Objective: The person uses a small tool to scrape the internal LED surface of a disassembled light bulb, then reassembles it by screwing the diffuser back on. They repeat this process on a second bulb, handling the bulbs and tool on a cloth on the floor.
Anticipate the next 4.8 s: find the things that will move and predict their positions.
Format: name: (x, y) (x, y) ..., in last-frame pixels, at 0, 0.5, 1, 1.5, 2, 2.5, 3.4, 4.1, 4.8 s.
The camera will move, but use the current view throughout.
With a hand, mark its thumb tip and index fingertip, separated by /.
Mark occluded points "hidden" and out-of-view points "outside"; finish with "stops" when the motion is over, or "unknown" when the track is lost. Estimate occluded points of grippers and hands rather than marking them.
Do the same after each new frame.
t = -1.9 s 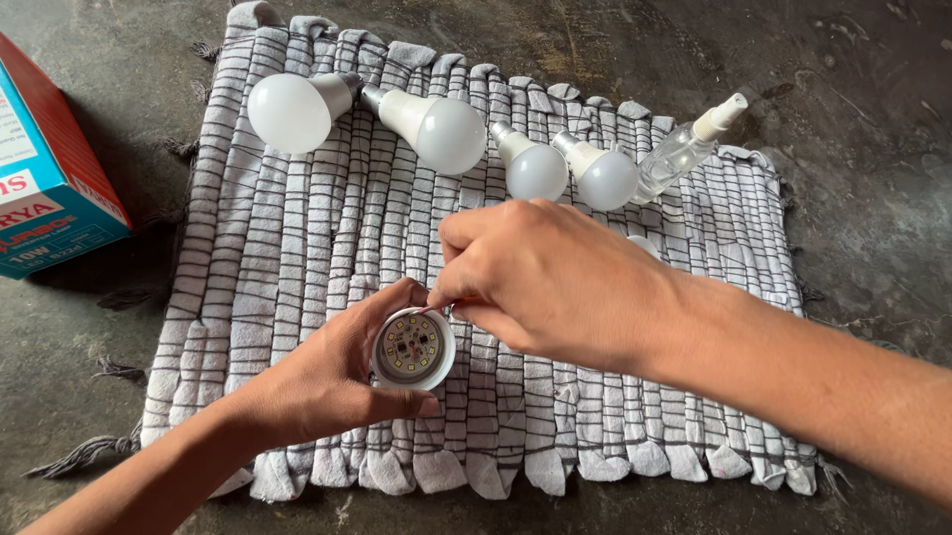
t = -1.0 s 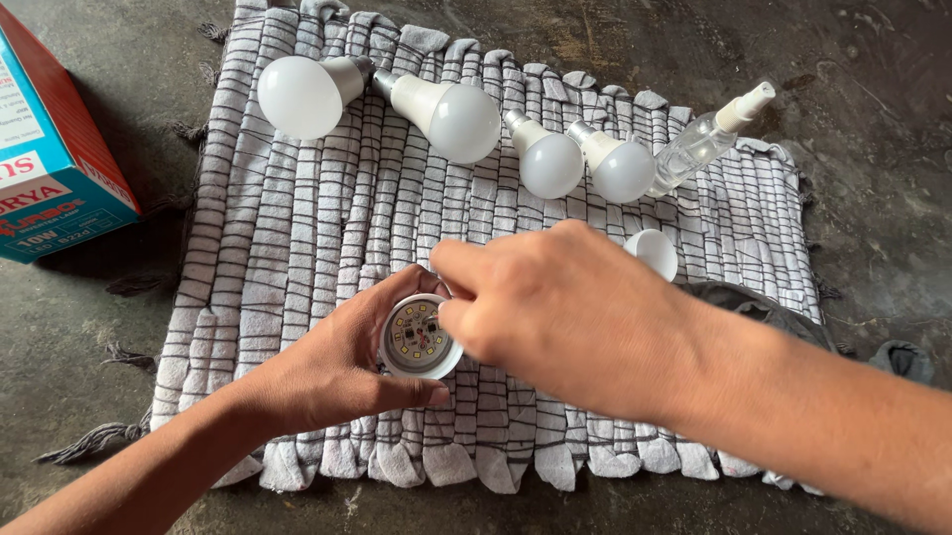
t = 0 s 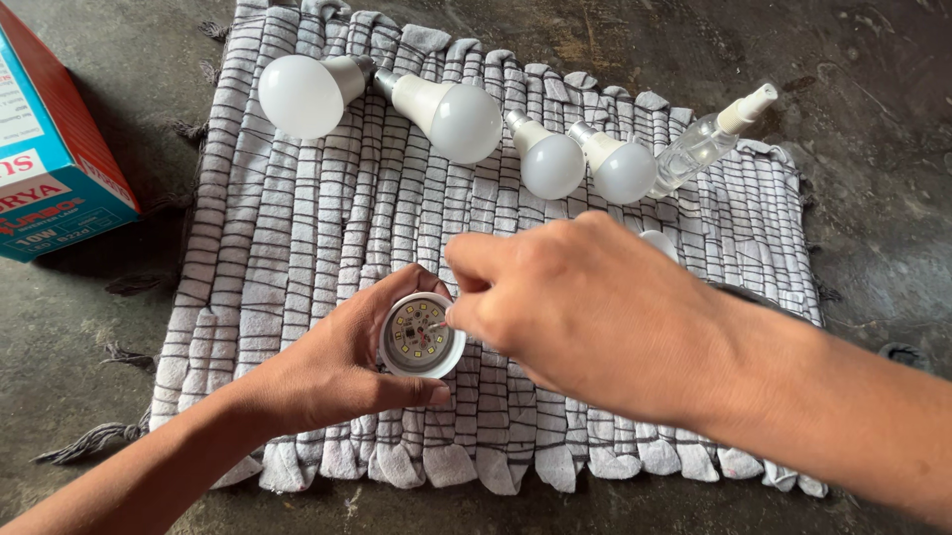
open white LED bulb body: (421, 336) (420, 324) (387, 307) (416, 325) (419, 335) (403, 379) (249, 89) (394, 302) (384, 300)
small red and amber screwdriver: (443, 324) hidden hidden hidden hidden hidden hidden (482, 285) (441, 271)
left hand: (448, 401)/(457, 307) (462, 383)/(447, 268) (432, 359)/(425, 270) (456, 392)/(446, 312) (446, 408)/(453, 291) (419, 442)/(450, 354) (272, 367)/(348, 31) (443, 358)/(403, 267) (429, 346)/(412, 296)
right hand: (502, 305)/(500, 315) (503, 319)/(533, 328) (473, 353)/(501, 345) (516, 310)/(494, 310) (500, 299)/(452, 295) (456, 383)/(432, 383) unknown

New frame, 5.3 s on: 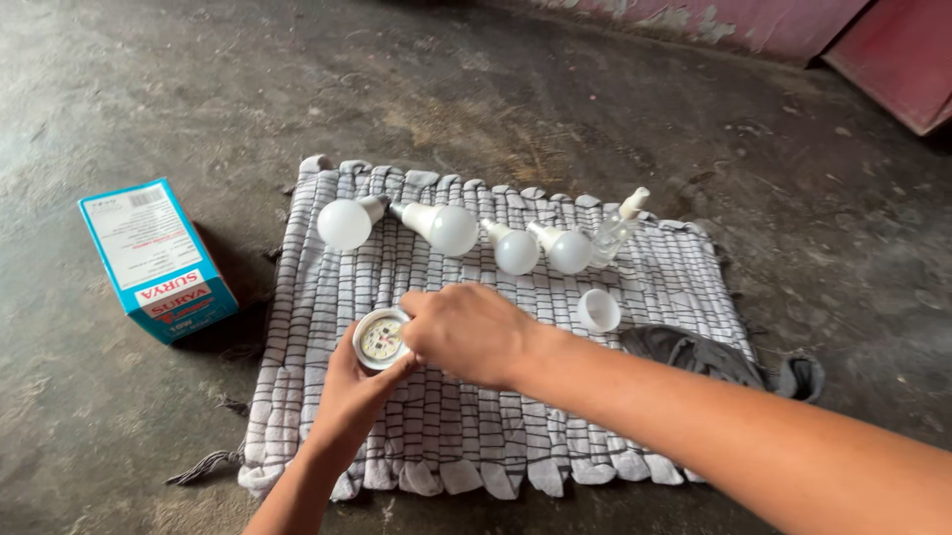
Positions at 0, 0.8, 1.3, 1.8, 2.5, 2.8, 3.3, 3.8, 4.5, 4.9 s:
open white LED bulb body: (382, 339) (368, 352) (373, 358) (378, 355) (374, 358) (372, 353) (372, 355) (375, 358) (379, 357) (384, 357)
small red and amber screwdriver: (413, 320) (385, 338) (399, 343) (392, 341) (395, 344) (396, 346) (398, 348) (405, 338) (405, 344) (404, 347)
left hand: (419, 351)/(398, 322) (400, 371)/(385, 337) (399, 366)/(385, 344) (402, 369)/(387, 343) (401, 372)/(384, 341) (398, 364)/(385, 338) (400, 364)/(383, 340) (402, 369)/(385, 341) (400, 369)/(388, 341) (407, 371)/(391, 349)
right hand: (425, 343)/(436, 336) (407, 336)/(406, 339) (405, 343)/(403, 338) (407, 343)/(410, 350) (417, 359)/(423, 366) (409, 342)/(402, 343) (407, 357)/(400, 356) (419, 341)/(407, 348) (390, 331)/(396, 337) (429, 331)/(418, 341)

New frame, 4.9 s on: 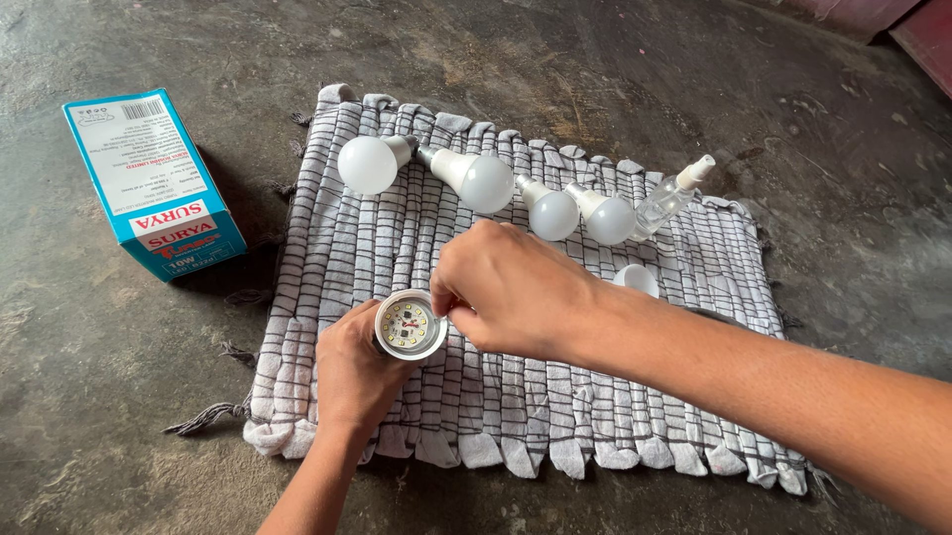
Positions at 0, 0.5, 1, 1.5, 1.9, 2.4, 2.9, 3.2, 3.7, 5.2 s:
small red and amber screwdriver: (440, 318) (453, 331) (437, 318) (433, 291) (419, 311) (419, 312) (419, 314) (419, 315) (426, 319) (454, 293)
right hand: (471, 303)/(456, 313) (458, 331)/(452, 321) (444, 315)/(436, 315) (445, 286)/(429, 286) (413, 324)/(403, 322) (468, 289)/(469, 309) (445, 296)/(460, 317) (422, 304)/(443, 308) (437, 319)/(440, 317) (447, 307)/(433, 310)

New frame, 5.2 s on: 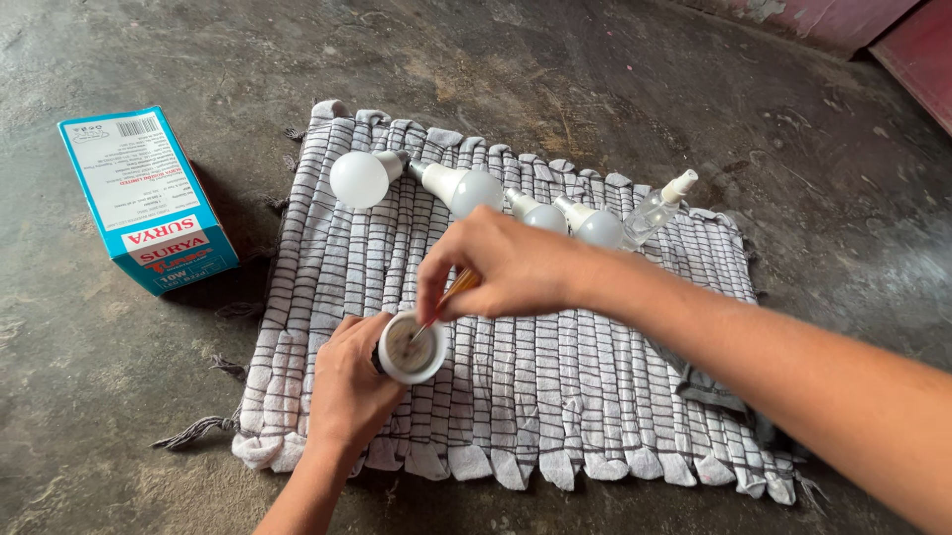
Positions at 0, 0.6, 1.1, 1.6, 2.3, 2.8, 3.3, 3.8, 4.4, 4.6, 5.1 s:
open white LED bulb body: (409, 348) (390, 349) (392, 357) (395, 347) (399, 351) stops
small red and amber screwdriver: (443, 302) (407, 290) (394, 327) (426, 296) (437, 320) (415, 316) (423, 321) (422, 326) (436, 332) (444, 337) (429, 322)
right hand: (436, 316)/(422, 319) (401, 297)/(386, 302) (397, 335)/(385, 338) (433, 293)/(419, 305) (437, 323)/(436, 332) (415, 317)/(411, 324) (425, 327)/(418, 331) (417, 339)/(415, 339) (431, 336)/(425, 340) (440, 337)/(438, 331) (428, 320)/(421, 313)

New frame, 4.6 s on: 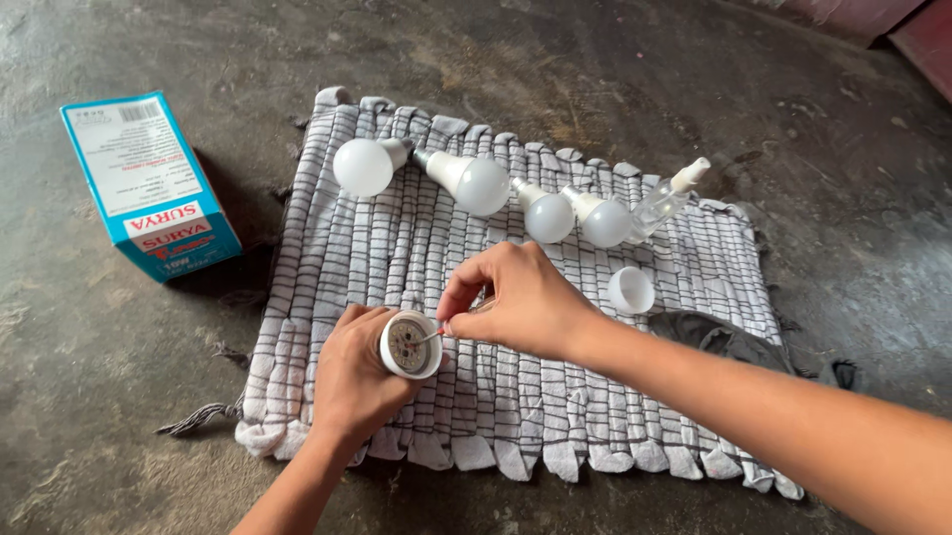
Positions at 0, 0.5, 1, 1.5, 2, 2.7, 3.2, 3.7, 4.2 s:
small red and amber screwdriver: (455, 324) (441, 309) (432, 301) (432, 310) (430, 308) (446, 321) (446, 293) (447, 335) (455, 317)
left hand: (442, 359)/(422, 344) (431, 358)/(434, 327) (450, 349)/(433, 339) (436, 365)/(424, 355) (456, 376)/(438, 364) (450, 367)/(433, 347) (465, 366)/(430, 342) (460, 364)/(433, 345) (459, 361)/(433, 347)
right hand: (451, 325)/(450, 318) (440, 307)/(433, 300) (439, 300)/(430, 301) (435, 321)/(429, 325) (432, 307)/(422, 296) (450, 322)/(443, 322) (438, 300)/(439, 291) (455, 342)/(437, 348) (450, 340)/(447, 338)

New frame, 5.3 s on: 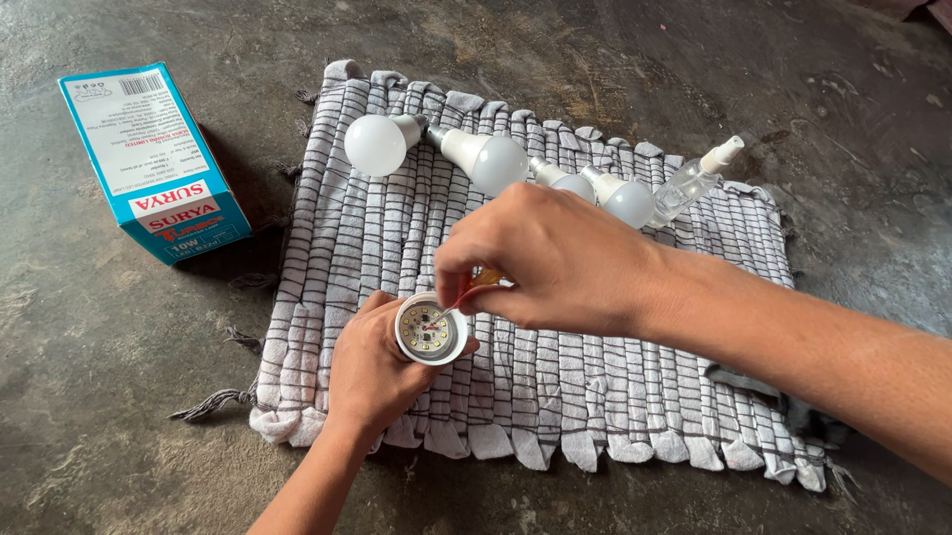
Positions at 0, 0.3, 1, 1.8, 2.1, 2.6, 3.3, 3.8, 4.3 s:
small red and amber screwdriver: (467, 290) (450, 309) (463, 303) (462, 303) (463, 305) (462, 305) (457, 317) (469, 321) hidden
left hand: (477, 347)/(446, 332) (473, 346)/(447, 334) (475, 349)/(450, 332) (477, 350)/(450, 334) (476, 351)/(450, 332) (476, 351)/(449, 330) (464, 348)/(445, 332) (450, 354)/(435, 341) (448, 353)/(436, 339)
right hand: (469, 307)/(471, 306) (444, 334)/(442, 330) (454, 324)/(452, 318) (450, 326)/(447, 320) (453, 327)/(451, 322) (452, 327)/(452, 321) (446, 322)/(440, 324) (461, 332)/(453, 329) (446, 342)/(451, 343)

